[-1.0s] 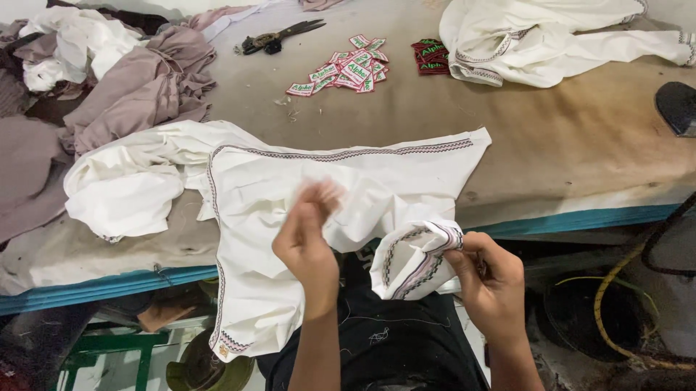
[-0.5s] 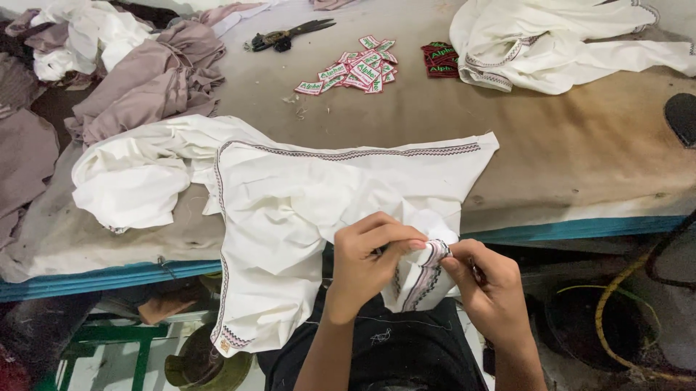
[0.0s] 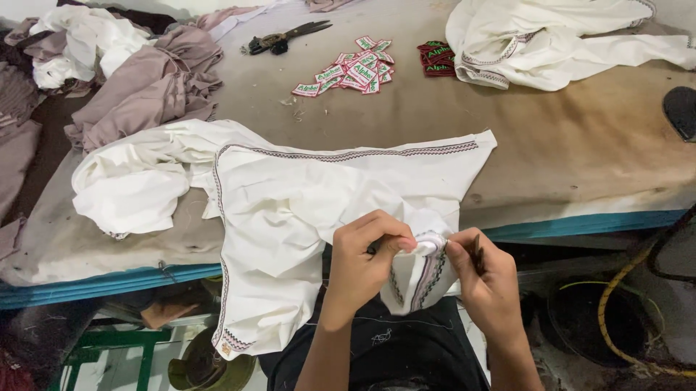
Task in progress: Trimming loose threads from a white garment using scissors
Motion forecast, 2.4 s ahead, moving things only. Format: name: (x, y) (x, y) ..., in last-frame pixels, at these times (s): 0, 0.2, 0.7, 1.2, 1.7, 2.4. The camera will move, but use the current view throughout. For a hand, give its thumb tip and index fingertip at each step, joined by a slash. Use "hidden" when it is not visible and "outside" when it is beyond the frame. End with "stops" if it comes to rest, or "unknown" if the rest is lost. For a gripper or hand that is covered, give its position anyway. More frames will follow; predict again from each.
small metal thread snips: (477, 256) (469, 261) (468, 256) (467, 252) (440, 281) (430, 265)
left hand: (412, 233)/(411, 244) (411, 219)/(416, 226) (414, 217)/(412, 222) (405, 236)/(412, 249) (402, 231)/(407, 239) (418, 233)/(418, 240)
right hand: (452, 244)/(448, 257) (446, 239)/(442, 246) (410, 263)/(432, 231) (437, 251)/(442, 246) (414, 283)/(416, 278) (413, 266)/(406, 256)

